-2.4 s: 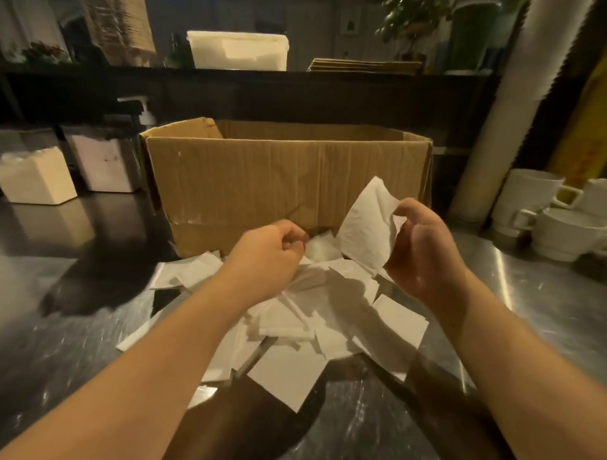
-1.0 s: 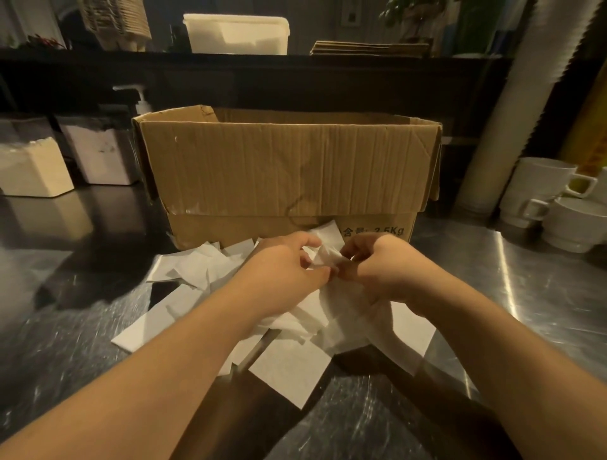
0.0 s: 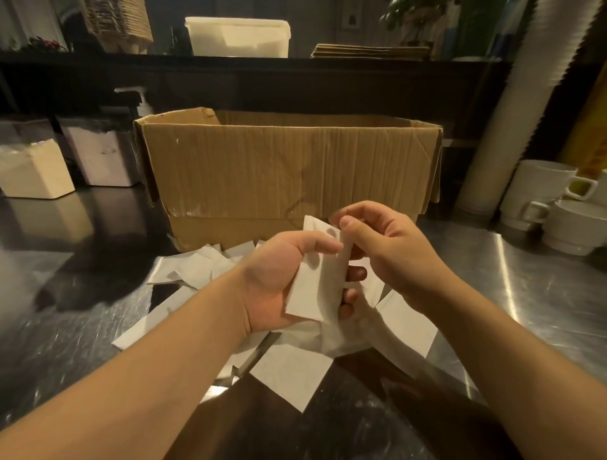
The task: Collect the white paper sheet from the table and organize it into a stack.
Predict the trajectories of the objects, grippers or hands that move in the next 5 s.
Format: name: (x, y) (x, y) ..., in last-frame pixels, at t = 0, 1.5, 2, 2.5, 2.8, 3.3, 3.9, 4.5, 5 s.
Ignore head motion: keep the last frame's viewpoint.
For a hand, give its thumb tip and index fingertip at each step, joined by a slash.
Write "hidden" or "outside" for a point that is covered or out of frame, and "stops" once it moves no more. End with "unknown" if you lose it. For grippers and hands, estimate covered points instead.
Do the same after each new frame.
stack of white paper sheets: (319, 272) (307, 262) (306, 261) (305, 262) (305, 261) (298, 270) (297, 250) (320, 278) (320, 286)
white paper sheet: hidden (393, 268) (395, 262) (391, 313) (389, 311) (349, 250) (333, 243) hidden hidden
white paper sheet: (403, 332) (403, 332) (403, 332) (401, 342) (398, 339) (313, 245) (317, 272) hidden hidden
left hand: (344, 248)/(367, 257) (322, 223)/(350, 238) (322, 224)/(350, 237) (321, 225)/(346, 238) (320, 224)/(346, 236) (303, 209)/(346, 224) (287, 188)/(345, 218) (303, 197)/(358, 245) (314, 203)/(372, 244)
right hand: (342, 220)/(331, 224) (386, 274)/(417, 274) (399, 267)/(387, 265) (401, 337)/(374, 299) (385, 312)/(374, 293) (362, 238)/(342, 235) (349, 221)/(346, 231) (331, 236)/(326, 223) (329, 244)/(317, 235)

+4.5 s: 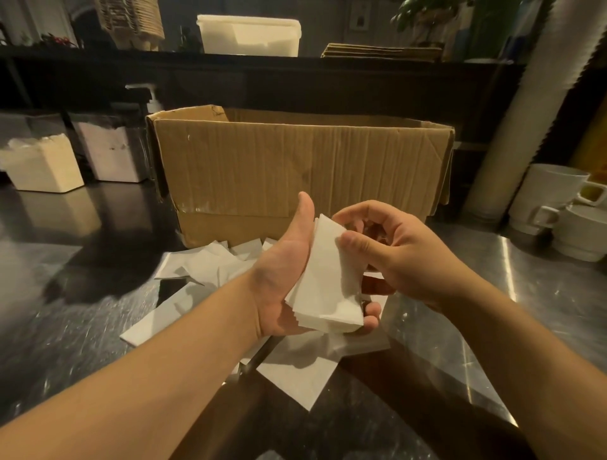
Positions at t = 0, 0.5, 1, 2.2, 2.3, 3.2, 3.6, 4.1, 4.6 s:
stack of white paper sheets: (329, 277) (330, 285) (333, 278) (312, 259) (308, 258) (286, 240) (284, 239) (283, 236) (288, 240)
white paper sheet: (363, 337) (363, 337) (363, 337) (363, 337) (363, 337) (344, 319) (338, 330) (367, 283) (354, 311)
left hand: (313, 195)/(367, 245) (324, 202)/(382, 244) (353, 226)/(379, 251) (326, 216)/(351, 237) (319, 216)/(339, 232) (292, 197)/(317, 210) (287, 194)/(313, 207) (286, 194)/(312, 206) (294, 198)/(318, 213)
right hand: (341, 235)/(336, 222) (341, 242)/(327, 233) (342, 228)/(336, 208) (350, 229)/(343, 227) (352, 241)/(348, 238) (301, 348)/(307, 291) (305, 318)/(293, 300) (354, 252)/(351, 258) (344, 304)/(338, 271)

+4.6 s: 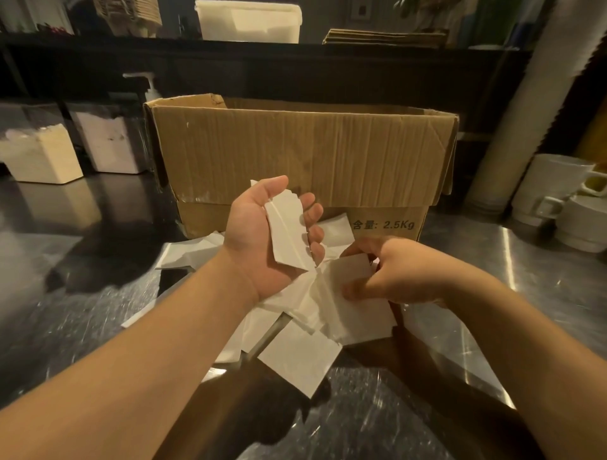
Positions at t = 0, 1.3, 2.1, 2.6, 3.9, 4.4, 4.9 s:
stack of white paper sheets: (288, 230) (290, 233) (323, 260) (307, 246) (301, 242) (316, 257) (322, 263)
white paper sheet: (356, 299) (361, 294) (329, 262) hidden hidden hidden hidden
left hand: (295, 186)/(319, 202) (300, 192)/(319, 206) (341, 202)/(373, 234) (317, 194)/(348, 225) (309, 195)/(341, 221) (325, 202)/(365, 224) (339, 204)/(365, 230)
right hand: (345, 294)/(339, 261) (353, 267)/(339, 256) (347, 217)/(349, 207) (312, 282)/(318, 250) (313, 269)/(312, 259) (359, 234)/(359, 234) (335, 223)/(342, 212)

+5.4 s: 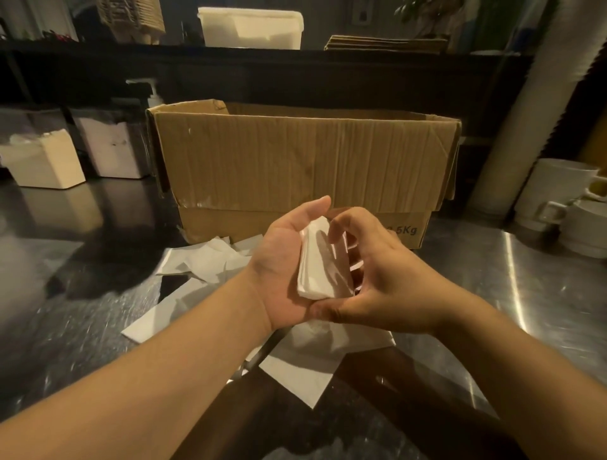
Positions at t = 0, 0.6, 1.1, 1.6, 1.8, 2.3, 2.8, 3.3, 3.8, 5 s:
stack of white paper sheets: (321, 261) (312, 252) (309, 251) (308, 251) (307, 250) (312, 252) (296, 245) (296, 244) (291, 235) (293, 243)
white paper sheet: (363, 338) (363, 338) (363, 338) (363, 338) (363, 338) (363, 338) (357, 310) (364, 300) (319, 342) (343, 363)
white paper sheet: (303, 369) (303, 369) (303, 369) (303, 369) (303, 369) (303, 369) (303, 369) (303, 369) (307, 371) (347, 392)
left hand: (332, 205)/(360, 230) (319, 202)/(353, 224) (318, 201)/(351, 226) (319, 204)/(353, 227) (320, 203)/(353, 226) (322, 211)/(344, 226) (299, 204)/(313, 220) (301, 202)/(316, 218) (292, 194)/(310, 210) (300, 203)/(321, 217)
right hand: (311, 320)/(322, 236) (318, 269)/(319, 253) (316, 283)/(318, 262) (314, 288)/(320, 268) (314, 283)/(321, 272) (331, 240)/(332, 235) (333, 309)/(333, 266) (359, 280)/(355, 267) (327, 328)/(330, 312) (340, 361)/(336, 332)

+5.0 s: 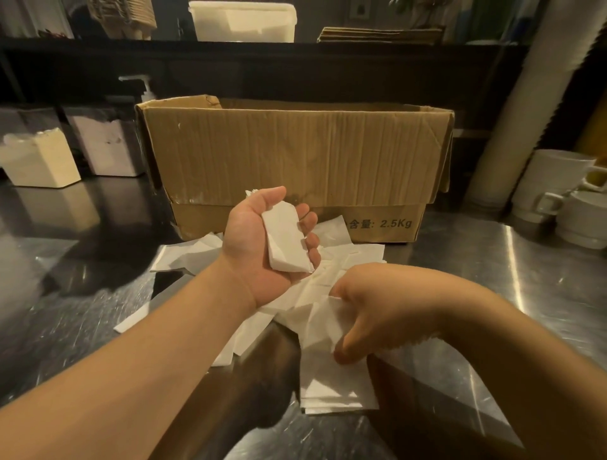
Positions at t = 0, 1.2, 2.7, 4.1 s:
stack of white paper sheets: (285, 237) (306, 257) (302, 244) (302, 243)
white paper sheet: (334, 356) (329, 234) hidden hidden
white paper sheet: (337, 384) (317, 260) hidden hidden
left hand: (291, 197)/(313, 212) (312, 195)/(359, 221) (316, 204)/(345, 223) (325, 206)/(345, 220)
right hand: (332, 354)/(329, 326) (356, 197)/(356, 194) (307, 286)/(306, 254) (308, 283)/(309, 253)

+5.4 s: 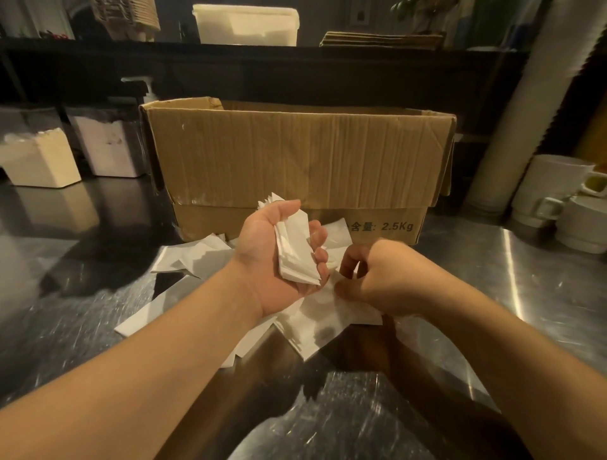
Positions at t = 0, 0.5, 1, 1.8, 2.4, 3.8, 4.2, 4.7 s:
stack of white paper sheets: (296, 245) (296, 245) (305, 245) (323, 262) (304, 245) (295, 239) stops
white paper sheet: (353, 302) (358, 289) (357, 290) (330, 264) hidden hidden hidden hidden
white paper sheet: (313, 325) (313, 325) (313, 325) (313, 325) (313, 325) (363, 257) (336, 313) (337, 311)
left hand: (308, 211)/(323, 226) (306, 211)/(323, 225) (327, 217)/(346, 229) (350, 222)/(374, 234) (318, 211)/(336, 225) (304, 204)/(320, 217) (302, 204)/(320, 217) (306, 209)/(324, 221)
right hand: (333, 281)/(333, 273) (355, 269)/(357, 253) (355, 258)/(350, 259) (343, 221)/(335, 206) (354, 253)/(357, 252) (374, 227)/(364, 228) (346, 285)/(353, 279) (343, 297)/(340, 281)

